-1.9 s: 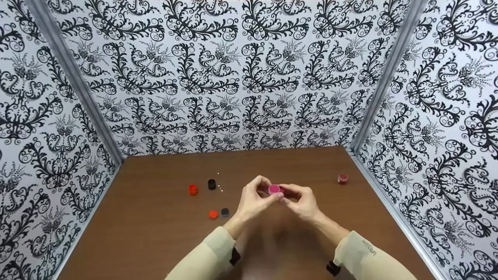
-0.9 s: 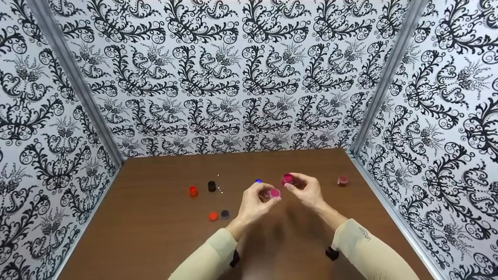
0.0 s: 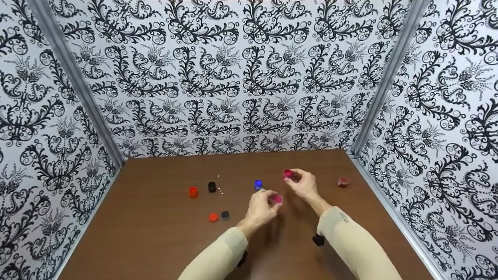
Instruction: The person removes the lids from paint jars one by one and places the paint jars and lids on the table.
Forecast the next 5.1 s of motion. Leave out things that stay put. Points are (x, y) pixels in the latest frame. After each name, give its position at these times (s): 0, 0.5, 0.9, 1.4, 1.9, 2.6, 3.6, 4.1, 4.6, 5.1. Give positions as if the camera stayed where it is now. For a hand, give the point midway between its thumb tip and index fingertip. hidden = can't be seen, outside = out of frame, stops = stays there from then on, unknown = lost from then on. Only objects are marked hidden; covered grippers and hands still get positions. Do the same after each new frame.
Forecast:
pink jar lid: (277, 199) (278, 202) (280, 206) (281, 210) stops
left hand: (282, 203) (281, 207) (280, 210) (280, 213) (280, 214) (278, 217) (288, 211) (295, 212) (303, 218) (311, 227)
right hand: (289, 178) (288, 180) (289, 183) (290, 186) (290, 186) (295, 187) (332, 185) (342, 189) (340, 189) (344, 184)

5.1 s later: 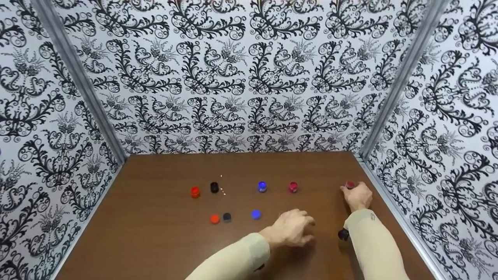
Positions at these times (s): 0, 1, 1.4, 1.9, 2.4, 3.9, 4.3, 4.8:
dark red paint jar: (350, 187) (345, 187) (343, 185) (333, 188) (317, 191) (286, 201) (283, 202) (279, 201)
dark red jar lid: (350, 184) (343, 184) (340, 182) (329, 185) (315, 188) (284, 198) (280, 199) (277, 197)
left hand: (315, 233) (310, 236) (303, 228) (296, 214) (297, 203) (288, 202) (285, 202) (282, 202)
right hand: (351, 189) (344, 188) (340, 185) (329, 189) (315, 192) (285, 205) (280, 205) (277, 205)

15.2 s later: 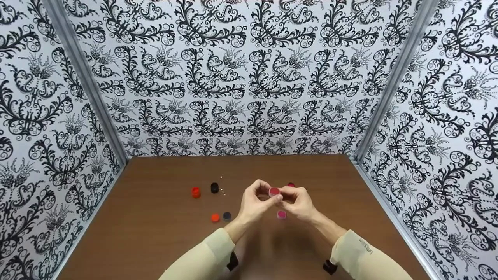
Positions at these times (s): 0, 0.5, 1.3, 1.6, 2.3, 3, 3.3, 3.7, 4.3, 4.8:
dark red paint jar: (277, 194) (278, 193) (279, 193) (281, 193) (288, 189) (307, 182) (313, 182) (316, 182) (319, 185) (321, 188)
dark red jar lid: (274, 191) (275, 189) (274, 189) (270, 189) (272, 191) (282, 197) (285, 198) (290, 202) (297, 208) (296, 211)
left hand: (277, 196) (279, 194) (278, 193) (275, 193) (275, 195) (286, 200) (289, 202) (294, 206) (300, 213) (297, 216)
right hand: (275, 200) (276, 199) (279, 198) (280, 197) (288, 194) (307, 186) (313, 185) (316, 185) (318, 188) (320, 192)

